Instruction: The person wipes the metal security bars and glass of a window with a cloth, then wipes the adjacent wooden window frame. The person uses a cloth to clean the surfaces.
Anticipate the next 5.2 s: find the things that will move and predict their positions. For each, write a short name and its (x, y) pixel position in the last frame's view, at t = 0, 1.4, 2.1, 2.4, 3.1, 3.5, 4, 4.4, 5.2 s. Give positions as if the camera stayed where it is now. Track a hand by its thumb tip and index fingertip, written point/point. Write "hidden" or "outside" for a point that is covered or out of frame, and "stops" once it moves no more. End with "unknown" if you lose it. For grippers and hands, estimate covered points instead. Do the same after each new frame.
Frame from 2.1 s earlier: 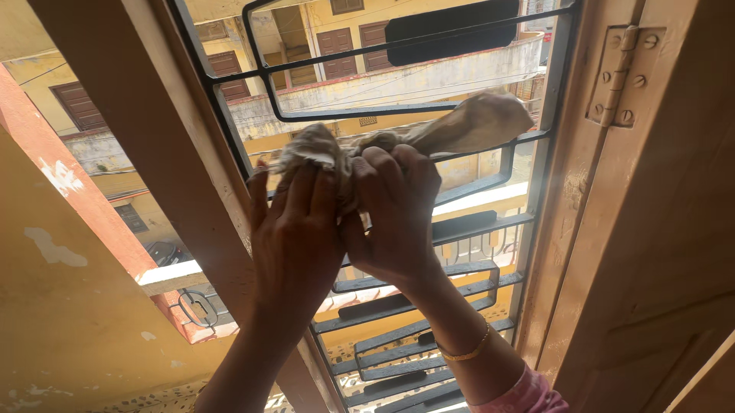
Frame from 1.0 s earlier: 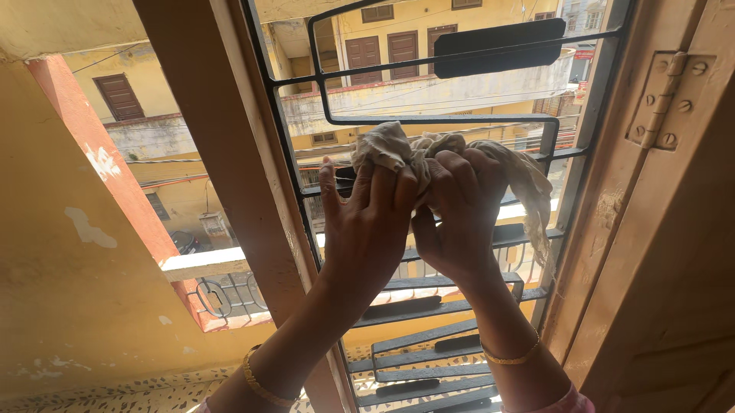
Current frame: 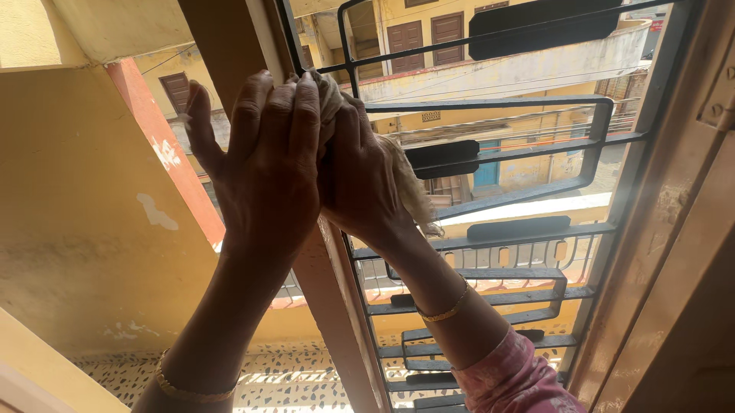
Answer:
beige cleaning cloth: (367, 143) (383, 228) (439, 243) (431, 220) (519, 198) (565, 183) (493, 198) (427, 219) (561, 222)
left hand: (302, 128)/(303, 96) (334, 281)/(332, 255) (362, 244)/(365, 230) (425, 254)/(402, 222) (523, 235)/(502, 199) (560, 211)/(548, 183) (457, 231)/(457, 209) (413, 256)/(402, 231) (528, 253)/(532, 242)
right hand: (297, 153)/(326, 108) (336, 275)/(337, 244) (454, 233)/(469, 217) (429, 243)/(435, 211) (529, 221)/(527, 205) (574, 199)/(577, 188) (473, 222)/(484, 198) (412, 253)/(415, 225) (599, 202)/(610, 204)

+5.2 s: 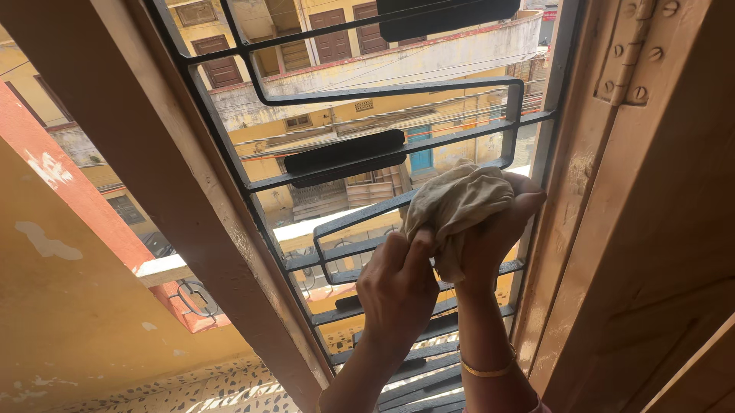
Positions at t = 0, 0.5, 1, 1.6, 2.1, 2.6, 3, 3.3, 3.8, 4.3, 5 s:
beige cleaning cloth: (457, 206) (353, 229) (364, 231) (406, 230) (529, 202) (537, 206) (492, 256) (410, 267) (333, 273) (417, 265) (516, 222)
left hand: (426, 245)/(428, 233) (335, 277)/(327, 261) (364, 257)/(346, 237) (406, 256)/(390, 242) (526, 240)/(523, 204) (533, 251)/(543, 232) (484, 287)/(471, 261) (379, 285)/(376, 267) (345, 307)/(335, 291) (439, 307)/(436, 292) (496, 265)/(498, 236)
right hand: (492, 181)/(504, 182) (347, 233)/(396, 203) (357, 267)/(363, 244) (421, 261)/(417, 241) (528, 260)/(545, 229) (544, 255)/(553, 226) (523, 260)/(520, 254) (463, 266)/(462, 250) (337, 298)/(342, 273) (432, 295)/(433, 273) (531, 241)/(523, 223)

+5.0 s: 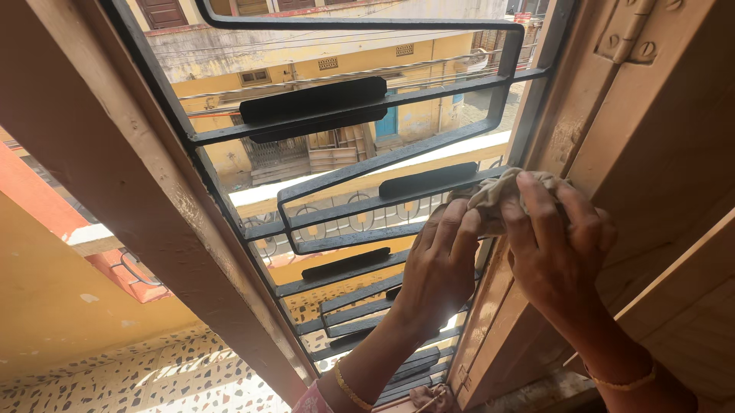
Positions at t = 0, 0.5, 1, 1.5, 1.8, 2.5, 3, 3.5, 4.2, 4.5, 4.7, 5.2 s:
beige cleaning cloth: (491, 197) (502, 247) (459, 273) (267, 324) (262, 310) (341, 327) (293, 290) (210, 251) (70, 342) (47, 364) (39, 376) (151, 352)
left hand: (469, 243)/(472, 213) (485, 282)/(490, 245) (438, 328)/(439, 304) (285, 370)/(279, 362) (225, 399)/(206, 383) (407, 376)/(390, 330) (352, 373)/(297, 328) (224, 357)/(166, 308) (102, 402)/(70, 377) (57, 396)/(12, 354) (46, 404)/outside outside
right hand: (507, 217)/(499, 198) (502, 282)/(504, 261) (461, 322)/(451, 309) (278, 336)/(277, 317) (208, 350)/(202, 327) (378, 310)/(376, 290) (315, 311)/(325, 283) (183, 304)/(164, 279) (86, 364)/(84, 338) (27, 376)/(54, 326) (34, 393)/(40, 347) outside

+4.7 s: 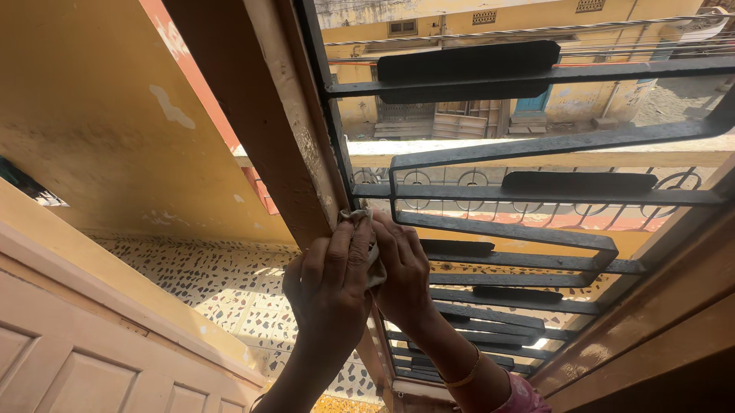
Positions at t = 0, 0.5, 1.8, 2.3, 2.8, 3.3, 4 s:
beige cleaning cloth: (367, 243) (419, 257) (543, 297) (464, 291) (440, 299) (447, 306) (467, 318)
left hand: (366, 265)/(362, 224) (413, 317)/(392, 293) (518, 311)/(525, 282) (432, 304)/(429, 279) (408, 339)/(403, 305) (433, 333)/(428, 310) (449, 348)/(451, 315)
right hand: (354, 254)/(370, 222) (405, 317)/(409, 305) (518, 295)/(534, 284) (431, 301)/(435, 282) (408, 324)/(405, 306) (437, 328)/(435, 312) (467, 347)/(464, 328)

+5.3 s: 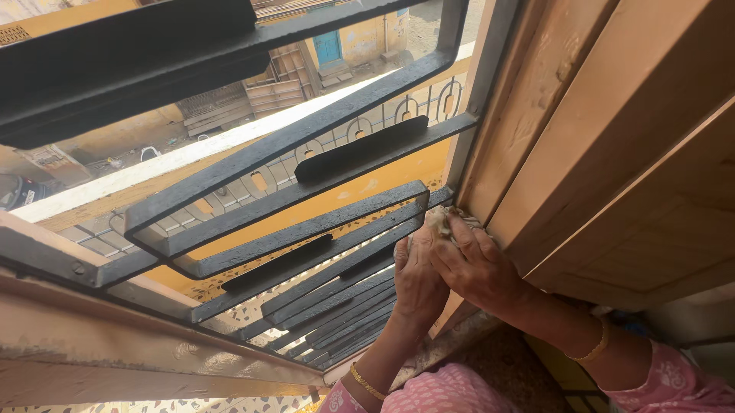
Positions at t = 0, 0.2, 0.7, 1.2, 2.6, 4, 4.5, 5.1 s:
beige cleaning cloth: (442, 221) (439, 228) (411, 268) (331, 317) outside outside outside outside
small brownish rag: (367, 360) (367, 360) (367, 360) (367, 360) (367, 360) outside outside outside
left hand: (445, 257)/(440, 226) (438, 262)/(434, 235) (404, 298)/(407, 273) (310, 347)/(316, 321) outside outside outside outside
right hand: (444, 249)/(441, 234) (436, 257)/(433, 243) (409, 297)/(410, 293) (331, 346)/(315, 335) outside outside outside outside

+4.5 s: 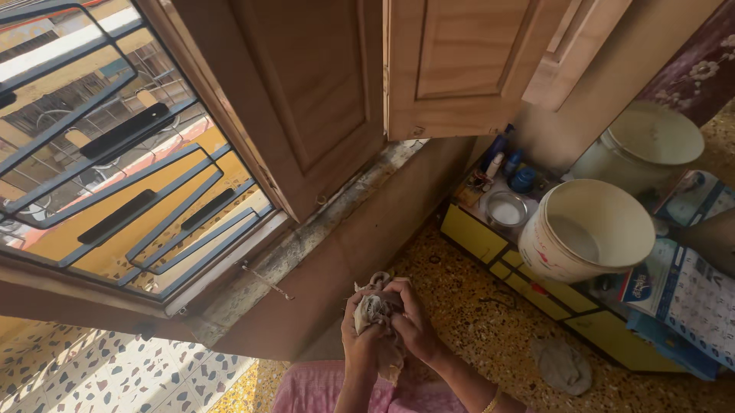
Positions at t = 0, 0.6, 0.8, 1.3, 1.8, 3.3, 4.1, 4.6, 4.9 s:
beige cleaning cloth: (374, 319) (459, 257) (451, 240) (462, 182) (465, 117) (445, 176) (523, 86) (515, 102) (504, 131)
small brownish rag: (381, 285) (469, 229) (462, 212) (465, 151) (467, 86) hidden (517, 58) (527, 76) (511, 103)
wooden window shutter: (304, 86) (304, 86) (304, 86) (304, 86) (304, 86) (288, 24) (295, 120) stops
wooden window shutter: (465, 57) (465, 57) (465, 57) (465, 57) (465, 57) (465, 57) outside outside outside
left hand: (380, 324)/(373, 293) (458, 259)/(457, 231) (453, 232)/(449, 212) (465, 173)/(456, 162) (464, 112)/(451, 105) (450, 168)/(426, 157) (533, 84)/(518, 65) (527, 101)/(509, 84) (516, 132)/(501, 114)
right hand: (394, 315)/(385, 292) (473, 251)/(469, 233) (466, 228)/(462, 216) (470, 153)/(467, 144) (471, 77)/(468, 62) (423, 136)/(406, 113) (501, 32)/outside (509, 13)/outside (498, 59)/(516, 29)

